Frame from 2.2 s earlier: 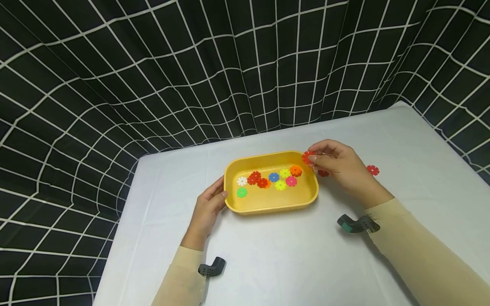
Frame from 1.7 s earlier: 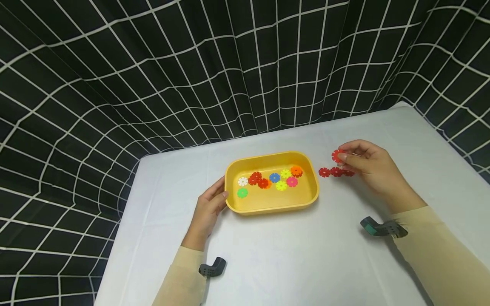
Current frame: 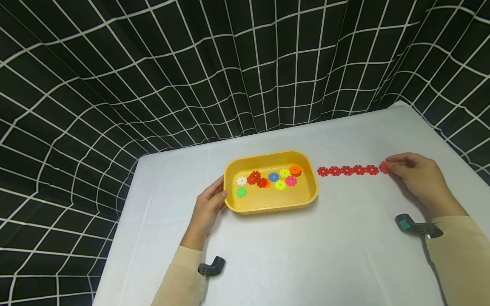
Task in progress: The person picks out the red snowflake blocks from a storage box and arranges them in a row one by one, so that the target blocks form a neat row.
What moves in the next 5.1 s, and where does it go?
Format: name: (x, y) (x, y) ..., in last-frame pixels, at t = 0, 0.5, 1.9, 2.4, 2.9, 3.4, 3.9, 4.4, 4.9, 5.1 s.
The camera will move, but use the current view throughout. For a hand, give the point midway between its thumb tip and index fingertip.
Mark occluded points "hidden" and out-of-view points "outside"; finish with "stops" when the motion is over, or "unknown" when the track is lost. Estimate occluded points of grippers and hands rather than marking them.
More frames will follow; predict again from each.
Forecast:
right hand: (394, 161) (395, 162) (387, 150) (371, 149) (344, 157) (319, 159) (294, 160) (272, 162) (259, 159) (259, 164)

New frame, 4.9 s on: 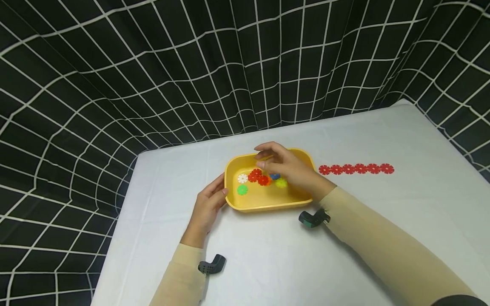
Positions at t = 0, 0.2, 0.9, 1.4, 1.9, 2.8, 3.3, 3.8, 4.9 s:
red snowflake block: (263, 180) (263, 180) (263, 180) (264, 180) (262, 177) (260, 173) (262, 171) (265, 167) (302, 163)
right hand: (261, 157) (261, 162) (267, 178) (268, 179) (267, 176) (266, 173) (267, 170) (270, 166) (306, 162)

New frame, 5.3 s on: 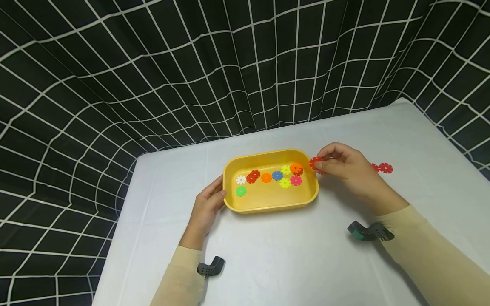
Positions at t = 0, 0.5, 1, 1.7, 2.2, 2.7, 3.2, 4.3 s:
red snowflake block: (315, 163) (339, 159) (359, 154) (396, 153) (404, 161) (399, 165) stops
right hand: (321, 161) (345, 158) (365, 152) (401, 148) (412, 157) (409, 160) (412, 159) (413, 153)

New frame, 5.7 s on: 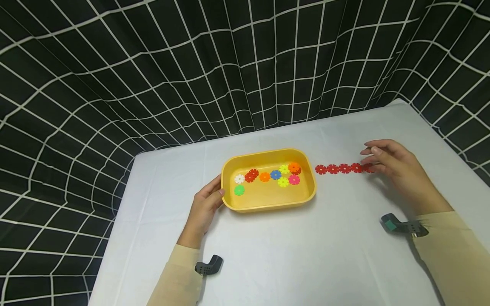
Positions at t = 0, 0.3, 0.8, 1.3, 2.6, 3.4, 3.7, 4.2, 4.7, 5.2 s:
red snowflake block: (250, 177) (250, 177) (250, 177) (250, 177) (250, 177) (250, 177) (250, 179) (251, 178) (247, 173) (251, 167)
right hand: (372, 148) (358, 151) (336, 161) (312, 168) (247, 158) (250, 176) (253, 180) (254, 180) (251, 173) (256, 164)

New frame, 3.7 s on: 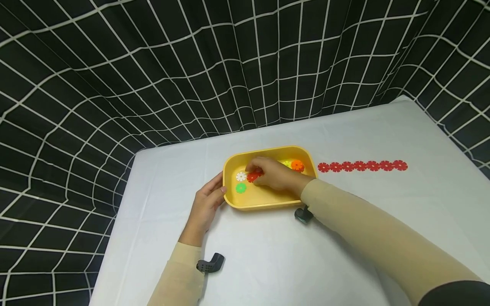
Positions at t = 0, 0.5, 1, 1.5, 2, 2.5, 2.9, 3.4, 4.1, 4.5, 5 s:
red snowflake block: (252, 177) (253, 176) (248, 171) (253, 165) (262, 160) (273, 160) (286, 159) (309, 161) (336, 159) (354, 154) (376, 151)
right hand: (254, 178) (256, 178) (253, 171) (258, 162) (267, 158) (277, 158) (291, 157) (314, 158) (343, 157) (359, 153) (381, 147)

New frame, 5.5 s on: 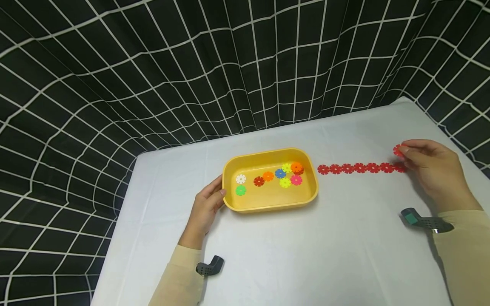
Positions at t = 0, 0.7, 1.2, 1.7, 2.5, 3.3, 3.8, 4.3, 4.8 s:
red snowflake block: (400, 150) (418, 164) (415, 166) stops
right hand: (403, 146) (429, 157) (427, 160) (431, 157) (428, 151) (405, 139) (373, 145) (343, 152) (302, 157)

